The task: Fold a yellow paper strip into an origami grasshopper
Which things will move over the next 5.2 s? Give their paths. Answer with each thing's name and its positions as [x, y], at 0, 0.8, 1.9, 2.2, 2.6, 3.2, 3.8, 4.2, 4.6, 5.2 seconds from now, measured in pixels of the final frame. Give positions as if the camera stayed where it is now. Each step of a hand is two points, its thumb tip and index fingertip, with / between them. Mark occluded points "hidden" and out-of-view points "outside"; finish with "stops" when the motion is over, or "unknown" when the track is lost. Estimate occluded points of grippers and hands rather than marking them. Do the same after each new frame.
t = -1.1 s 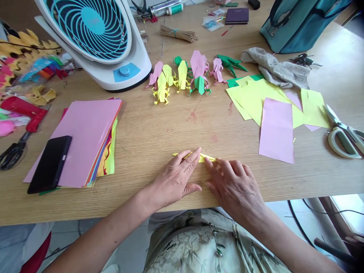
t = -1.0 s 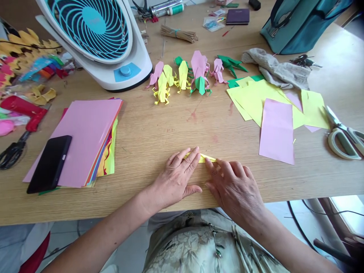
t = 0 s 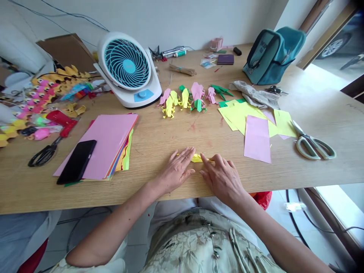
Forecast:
yellow folded origami paper: [196, 158] [199, 150] [193, 141] stops
left hand: [196, 171]/[197, 150] [196, 151]/[201, 137] [199, 144]/[193, 147] [198, 144]/[199, 145] [201, 141]/[200, 147] [199, 147]/[199, 148] [198, 146]/[197, 148] [198, 146]/[196, 150] [197, 144]/[198, 148] [199, 141]/[200, 148]
right hand: [202, 170]/[202, 156] [208, 155]/[210, 160] [198, 138]/[201, 142] [194, 134]/[198, 135] [196, 136]/[201, 136] [197, 142]/[199, 143] [197, 142]/[198, 141] [197, 144]/[199, 144] [200, 143]/[199, 143] [201, 143]/[201, 143]

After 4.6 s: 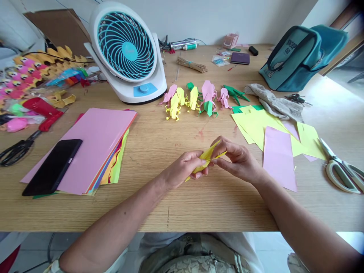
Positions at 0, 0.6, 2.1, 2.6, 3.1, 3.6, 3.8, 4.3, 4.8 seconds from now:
left hand: [210, 162]/[211, 166] [215, 159]/[213, 166] [213, 159]/[211, 169] [213, 163]/[212, 167] [211, 160]/[210, 167] [212, 157]/[206, 156] [209, 157]/[203, 156] [214, 161]/[209, 159] [209, 157]/[206, 157]
right hand: [214, 161]/[213, 161] [216, 162]/[216, 161] [214, 156]/[218, 158] [216, 157]/[217, 156] [221, 164]/[219, 166] [218, 155]/[215, 151] [214, 154]/[214, 155] [210, 158]/[212, 161] [211, 156]/[210, 159]

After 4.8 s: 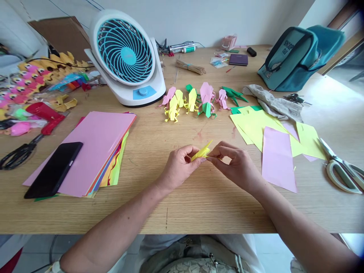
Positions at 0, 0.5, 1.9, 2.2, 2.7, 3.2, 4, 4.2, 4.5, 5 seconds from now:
left hand: [207, 158]/[204, 158] [210, 162]/[207, 162] [209, 158]/[201, 161] [210, 158]/[199, 157] [213, 163]/[200, 157] [210, 158]/[202, 158] [208, 154]/[196, 160] [207, 155]/[198, 159] [205, 154]/[200, 145] [203, 158]/[203, 157]
right hand: [209, 157]/[208, 160] [208, 163]/[212, 164] [214, 153]/[220, 163] [207, 157]/[208, 158] [203, 159]/[203, 158] [207, 155]/[209, 157] [204, 161]/[206, 159] [202, 163]/[205, 157] [200, 161]/[203, 159] [203, 159]/[205, 159]

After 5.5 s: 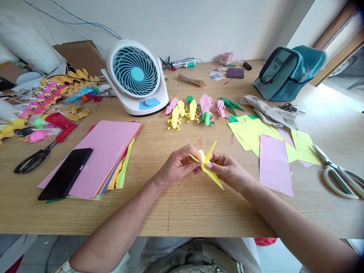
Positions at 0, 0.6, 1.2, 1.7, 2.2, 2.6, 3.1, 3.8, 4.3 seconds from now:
left hand: [204, 164]/[201, 164] [204, 167]/[200, 167] [206, 166]/[202, 165] [201, 157]/[199, 159] [201, 159]/[199, 162] [201, 159]/[200, 160] [201, 159]/[199, 162] [201, 162]/[203, 163] [202, 165]/[206, 166]
right hand: [206, 166]/[208, 167] [207, 162]/[207, 169] [206, 163]/[205, 165] [205, 160]/[208, 160] [203, 161]/[205, 162] [202, 161]/[203, 161] [199, 164]/[198, 166] [201, 165]/[201, 168] [208, 167]/[206, 168]

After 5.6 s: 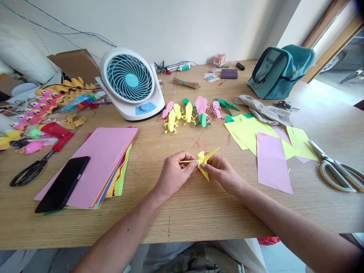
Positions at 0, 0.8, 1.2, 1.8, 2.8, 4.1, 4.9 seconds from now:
right hand: [198, 165]/[199, 168] [196, 165]/[197, 167] [198, 167]/[197, 164] [202, 161]/[200, 163] [202, 164]/[201, 164] [198, 168]/[203, 169] [201, 168]/[206, 171]

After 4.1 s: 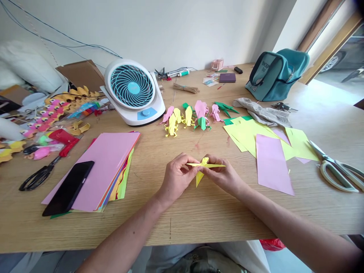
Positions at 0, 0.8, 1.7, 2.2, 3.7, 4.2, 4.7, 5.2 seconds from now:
yellow folded origami paper: [202, 165] [203, 167] [203, 167] [203, 167] [196, 163] [192, 162] [191, 163] [200, 161]
left hand: [202, 166]/[199, 167] [196, 161]/[191, 165] [188, 153]/[188, 163] [194, 159]/[186, 169] [204, 166]/[201, 168] [199, 162]/[193, 168] [192, 163]/[191, 164] [199, 163]/[191, 153]
right hand: [197, 170]/[203, 171] [200, 170]/[205, 173] [199, 172]/[205, 172] [199, 172]/[205, 172] [202, 162]/[205, 165] [206, 156]/[207, 161] [194, 173]/[190, 162] [203, 161]/[202, 160]

